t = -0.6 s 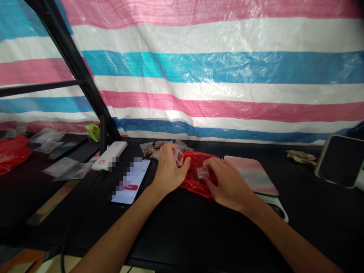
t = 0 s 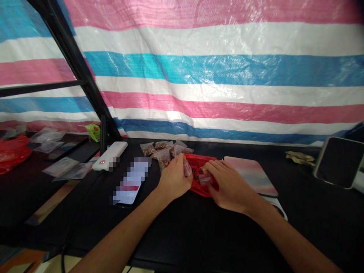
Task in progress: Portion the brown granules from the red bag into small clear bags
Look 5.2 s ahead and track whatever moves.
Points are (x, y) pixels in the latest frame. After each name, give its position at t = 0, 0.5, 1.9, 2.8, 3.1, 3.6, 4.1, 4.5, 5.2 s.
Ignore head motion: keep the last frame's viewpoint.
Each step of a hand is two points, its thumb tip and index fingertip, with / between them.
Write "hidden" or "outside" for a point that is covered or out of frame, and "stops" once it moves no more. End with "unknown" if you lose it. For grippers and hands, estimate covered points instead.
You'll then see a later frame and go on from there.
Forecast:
small clear measuring cup: (205, 179) (203, 176) (201, 173) (203, 172) (201, 174) (200, 176) (200, 167) (202, 164) (196, 170)
small clear zip bag: (187, 167) (184, 163) (185, 163) (182, 162) (179, 159) (177, 157) (179, 160) (188, 168) (191, 174)
left hand: (188, 172)/(187, 166) (185, 171)/(185, 163) (195, 167)/(190, 162) (184, 167)/(186, 161) (183, 164)/(184, 158) (183, 163)/(185, 155) (182, 164)/(185, 158) (196, 170)/(195, 162) (201, 176)/(196, 166)
right hand: (214, 184)/(206, 179) (209, 182)/(206, 176) (204, 178)/(199, 167) (207, 176)/(201, 168) (207, 179)/(197, 172) (204, 181)/(199, 175) (204, 172)/(203, 167) (204, 170)/(202, 162) (204, 173)/(195, 169)

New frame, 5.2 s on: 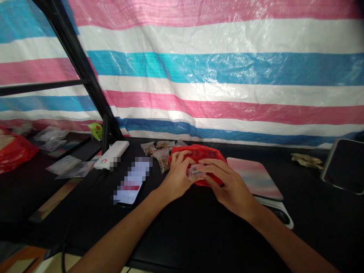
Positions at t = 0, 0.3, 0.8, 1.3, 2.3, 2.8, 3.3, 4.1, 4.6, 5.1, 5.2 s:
small clear measuring cup: (197, 171) (199, 172) (214, 158) (209, 172) (203, 168) (202, 167) (207, 168) (207, 164) (204, 169) (205, 163) (203, 165)
small clear zip bag: (192, 174) (193, 175) (188, 166) (181, 161) (188, 170) (190, 170) (190, 173) (189, 169) (189, 169) (192, 171) (192, 172)
red plastic bag of granules: (201, 165) (201, 165) (201, 165) (201, 165) (199, 176) (199, 177) (200, 177) (201, 179) (199, 181) (203, 180) (203, 180)
left hand: (202, 177)/(197, 166) (208, 179)/(202, 166) (200, 167)/(193, 164) (188, 159)/(186, 158) (189, 171)/(190, 167) (191, 171)/(193, 166) (191, 175)/(196, 169) (195, 171)/(192, 168) (191, 174)/(190, 169) (201, 173)/(197, 170) (204, 173)/(200, 170)
right hand: (206, 174)/(196, 170) (203, 176)/(197, 164) (220, 160)/(215, 155) (219, 175)/(209, 170) (209, 173)/(206, 170) (209, 171)/(207, 168) (214, 170)/(209, 169) (216, 167)/(212, 162) (213, 172)/(208, 170) (214, 166)/(208, 160) (212, 169)/(205, 161)

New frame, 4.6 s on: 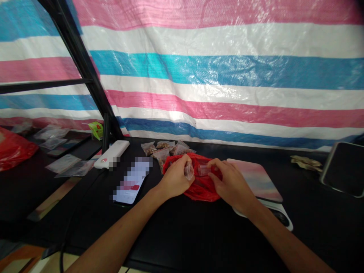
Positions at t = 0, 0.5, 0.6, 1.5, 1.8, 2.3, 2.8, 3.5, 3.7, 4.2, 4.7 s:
small clear measuring cup: (204, 170) (206, 164) (203, 165) (215, 155) (219, 153) (213, 160) (210, 160) (206, 162) (207, 160) (205, 179) hidden
small clear zip bag: (189, 170) (192, 172) (193, 173) (208, 203) (217, 230) (182, 159) (186, 162) (194, 169) (184, 158) (195, 174) (203, 162)
left hand: (191, 175)/(190, 170) (201, 173)/(197, 171) (204, 174)/(200, 171) (218, 210)/(215, 200) (218, 247)/(227, 230) (201, 161)/(185, 160) (199, 164)/(191, 160) (208, 170)/(204, 163) (193, 156)/(191, 152) (201, 185)/(201, 154) (211, 177)/(206, 167)
right hand: (213, 173)/(208, 171) (214, 167)/(208, 160) (212, 169)/(205, 162) (222, 161)/(217, 152) (224, 159)/(220, 150) (217, 162)/(213, 156) (215, 164)/(211, 157) (214, 169)/(206, 159) (210, 165)/(211, 158) (198, 186)/(199, 179) (218, 162)/(215, 159)

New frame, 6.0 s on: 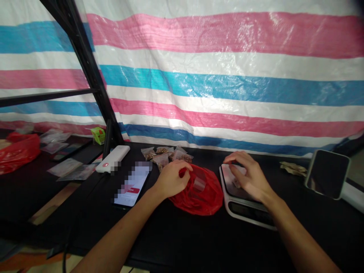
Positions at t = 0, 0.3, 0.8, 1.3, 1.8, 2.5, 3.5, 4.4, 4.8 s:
small clear zip bag: (237, 174) (235, 174) (233, 172) (232, 171) (226, 167) (200, 177) (197, 179) (198, 183) (198, 182)
red plastic bag of granules: (198, 191) (201, 189) (202, 195) (202, 195) (202, 198) (201, 202) stops
left hand: (188, 172)/(194, 173) (186, 189)/(200, 172) (191, 179)/(189, 190) (186, 175)/(190, 179) (181, 167)/(184, 170) (205, 178)/(197, 176) (201, 171)/(195, 171) (203, 172)/(199, 175) (203, 170)/(198, 173)
right hand: (230, 165)/(224, 164) (222, 190)/(201, 177) (218, 179)/(211, 178) (224, 166)/(232, 157) (223, 167)/(219, 158) (209, 173)/(211, 168) (205, 174)/(204, 160) (205, 173)/(206, 162) (205, 170)/(207, 161)

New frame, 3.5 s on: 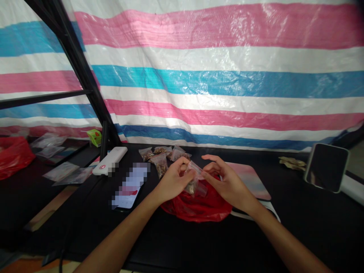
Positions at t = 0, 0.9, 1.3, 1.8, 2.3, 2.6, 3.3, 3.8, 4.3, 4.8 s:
small clear zip bag: (194, 178) (195, 182) (194, 182) (195, 182) (196, 182) (199, 186) (187, 162) (191, 157) stops
small clear zip bag of granules: (160, 163) (160, 163) (160, 163) (160, 163) (160, 163) (160, 163) (160, 163) (158, 161) (176, 164) (197, 173)
left hand: (199, 170)/(193, 170) (201, 170)/(197, 174) (201, 169)/(196, 172) (199, 168)/(194, 174) (201, 172)/(198, 175) (201, 173)/(201, 176) (184, 160)/(183, 152) (164, 162)/(167, 152) (178, 159)/(185, 150) (189, 174)/(205, 170)
right hand: (202, 172)/(202, 158) (203, 172)/(203, 160) (203, 169)/(205, 160) (204, 168)/(204, 158) (203, 171)/(201, 159) (204, 170)/(199, 161) (239, 155)/(241, 159) (241, 156)/(244, 158) (230, 154)/(226, 150) (204, 173)/(202, 175)

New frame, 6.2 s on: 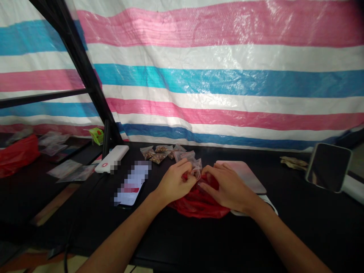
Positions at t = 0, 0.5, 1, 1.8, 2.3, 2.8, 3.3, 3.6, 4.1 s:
small clear measuring cup: (205, 179) hidden hidden (213, 162) (213, 168) hidden hidden hidden hidden
small clear zip bag of granules: (195, 171) (202, 174) (198, 172) (203, 176) (198, 176) (197, 177) (196, 176) (195, 175) (199, 172)
left hand: (190, 176)/(188, 180) (192, 185)/(195, 191) (204, 185)/(192, 182) (203, 187)/(194, 184) (200, 184)/(197, 175) (205, 192)/(197, 177) (204, 192)/(204, 170) (205, 187)/(204, 166) (202, 186)/(203, 163)
right hand: (201, 183)/(204, 180) (211, 181)/(207, 177) (205, 183)/(199, 174) (213, 167)/(212, 161) (211, 170)/(210, 170) (201, 181)/(197, 166) (202, 179)/(201, 161) (204, 179)/(201, 160) (210, 171)/(208, 170)

